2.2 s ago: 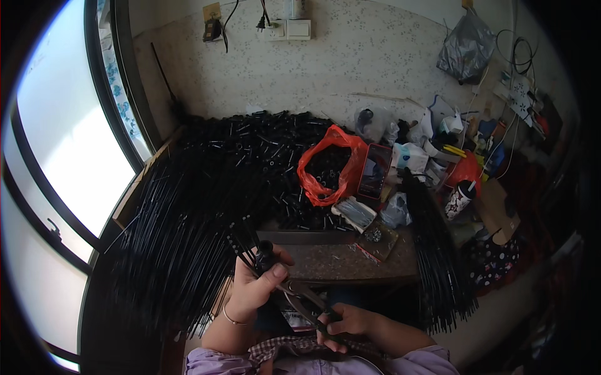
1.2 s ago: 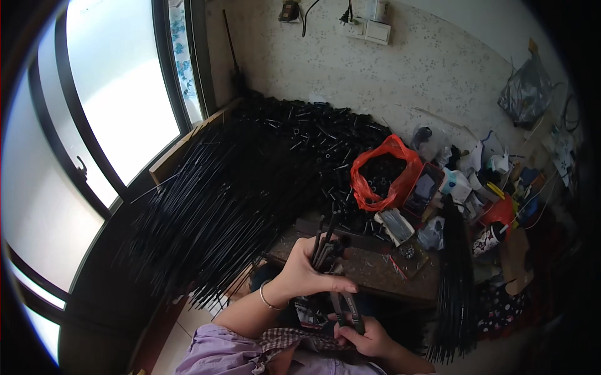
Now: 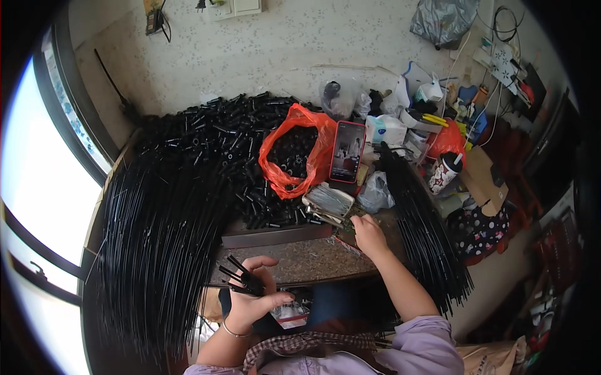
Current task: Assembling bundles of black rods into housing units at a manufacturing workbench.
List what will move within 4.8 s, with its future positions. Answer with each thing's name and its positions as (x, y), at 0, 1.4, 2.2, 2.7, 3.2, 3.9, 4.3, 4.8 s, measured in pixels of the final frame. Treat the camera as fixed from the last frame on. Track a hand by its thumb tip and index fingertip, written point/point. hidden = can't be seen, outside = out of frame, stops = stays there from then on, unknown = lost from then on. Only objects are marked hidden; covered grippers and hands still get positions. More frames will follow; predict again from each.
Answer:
black rod bundle with plastic housing: (255, 286) (280, 315) (249, 293) (231, 305) (229, 298) (232, 325) (250, 330) (247, 309)
green-handled pincers: (336, 219) (328, 240) (317, 316) (303, 312) (322, 259) (341, 257) stops
left hand: (294, 298)/(273, 263) (309, 329)/(296, 278) (281, 302)/(268, 289) (272, 316)/(252, 296) (265, 300)/(251, 279) (221, 320)/(210, 305) (228, 330)/(215, 314) (114, 303)/(130, 307)
right hand: (357, 230)/(354, 220) (294, 304)/(307, 285) (328, 338)/(311, 321) (311, 331)/(299, 306) (331, 283)/(334, 267) outside outside (335, 343)/(303, 321)

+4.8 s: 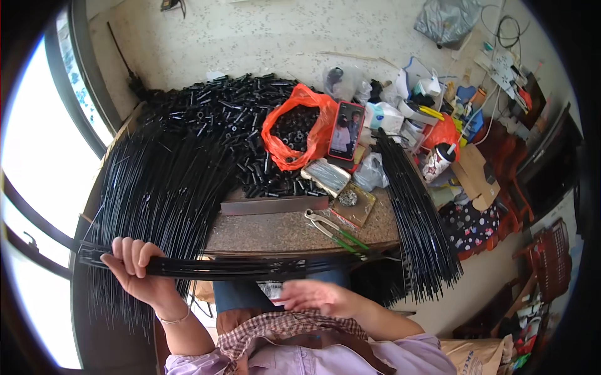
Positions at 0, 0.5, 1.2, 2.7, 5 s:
black rod bundle with plastic housing: (239, 268) (321, 272) (293, 251) (274, 271) (278, 270)
left hand: (107, 258)/(123, 263) (288, 287)/(297, 297) (281, 230)/(278, 217) (264, 261)/(268, 251) (279, 271)/(280, 257)
right hand: (327, 304)/(294, 283) (398, 238)/(381, 228) (313, 226)/(309, 224) (286, 261)/(289, 247) (287, 278)/(294, 268)

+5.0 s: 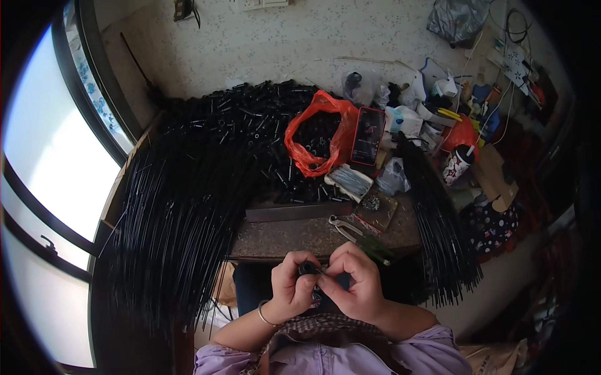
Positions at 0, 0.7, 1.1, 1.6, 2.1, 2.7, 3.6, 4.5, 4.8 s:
black rod bundle with plastic housing: (310, 277) (269, 255) (256, 270) (248, 262) (257, 262) (257, 262) (272, 256) (295, 265) (286, 274)
green-handled pincers: (358, 238) (334, 242) (316, 271) (309, 270) (326, 268) (316, 268) (361, 210) (370, 190) (353, 207)
left hand: (312, 277)/(312, 263) (267, 241)/(295, 229) (242, 246)/(271, 226) (261, 251)/(268, 230) (297, 280)/(281, 234) (296, 285)/(287, 246) (311, 260)/(294, 230) (326, 273)/(320, 247) (319, 282)/(313, 257)
right hand: (318, 284)/(326, 274) (348, 283)/(347, 271) (347, 300)/(353, 288) (330, 290)/(328, 266) (341, 280)/(338, 256) (338, 282)/(338, 270) (357, 234)/(360, 228) (374, 208)/(380, 199) (373, 211)/(371, 204)

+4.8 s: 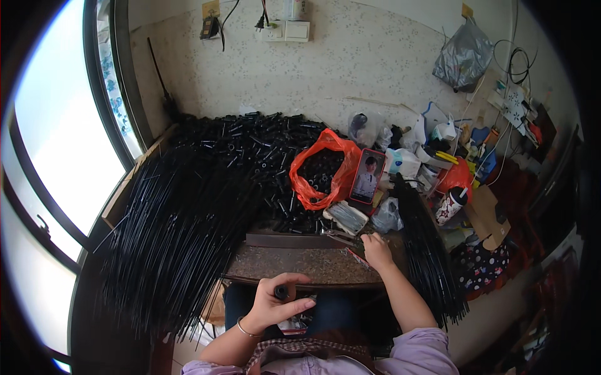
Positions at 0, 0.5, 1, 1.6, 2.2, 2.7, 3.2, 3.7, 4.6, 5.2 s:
black rod bundle with plastic housing: (282, 293) (303, 288) (304, 290) (257, 281) (274, 283) (261, 284) (264, 287) (286, 296) (419, 234) hidden
green-handled pincers: (347, 240) (378, 221) (361, 247) (329, 279) (321, 306) (304, 304) (333, 266) (338, 268) stops
left hand: (312, 303)/(308, 280) (330, 299)/(327, 273) (337, 300)/(321, 255) (291, 299)/(283, 247) (302, 283)/(293, 274) (295, 285)/(286, 272) (282, 286)/(291, 267) (185, 273)/(218, 236) (185, 241)/(183, 238) (170, 235)/(168, 231)
right hand: (366, 245)/(365, 239) (361, 243)/(367, 238) (320, 289)/(327, 277) (333, 309)/(329, 308) (334, 327)/(324, 305) (317, 320)/(310, 295) (337, 281)/(349, 270) (325, 300)/(332, 273) (439, 253)/(440, 249) (381, 259)/(384, 251)

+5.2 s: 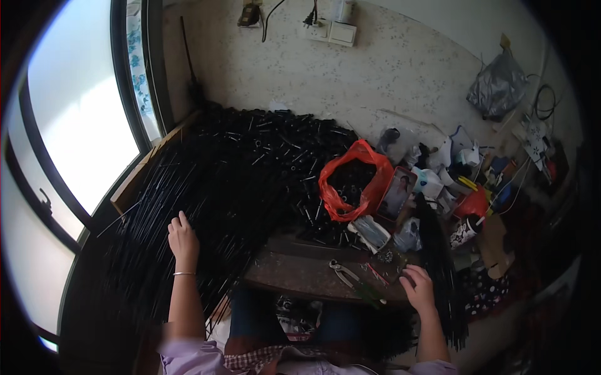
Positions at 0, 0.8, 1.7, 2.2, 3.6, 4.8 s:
bunch of loose black rods: hidden (190, 213) (303, 173) (339, 229) (368, 249) (323, 275)
left hand: (186, 227)/(185, 222) (189, 226)/(182, 225) (317, 190)/(318, 197) (348, 236)/(355, 233) (219, 192)/(237, 213) (324, 298)/(326, 282)
right hand: (402, 280)/(406, 272) (352, 291)/(349, 286) (366, 291)/(363, 285) (336, 287)/(334, 281) (360, 272)/(356, 271) (374, 221)/(340, 221)

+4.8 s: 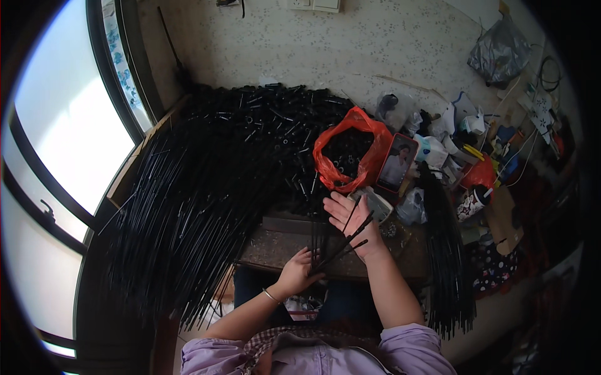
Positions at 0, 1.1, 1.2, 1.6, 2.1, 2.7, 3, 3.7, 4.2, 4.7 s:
left hand: (323, 276)/(324, 259) (315, 294)/(324, 290) (316, 293)/(324, 288) (313, 295)/(323, 290) (321, 294)/(330, 284) (320, 294)/(335, 288) (318, 289)/(333, 279) (318, 283)/(332, 268) (328, 281)/(330, 267) (327, 283)/(330, 267)
right hand: (368, 192)/(333, 193) (320, 225)/(311, 227) (330, 219)/(343, 195) (324, 219)/(310, 227) (350, 227)/(347, 227) (337, 201)/(311, 204) (342, 223)/(342, 219) (318, 287)/(316, 269) (324, 269)/(321, 260) (323, 273)/(320, 264)

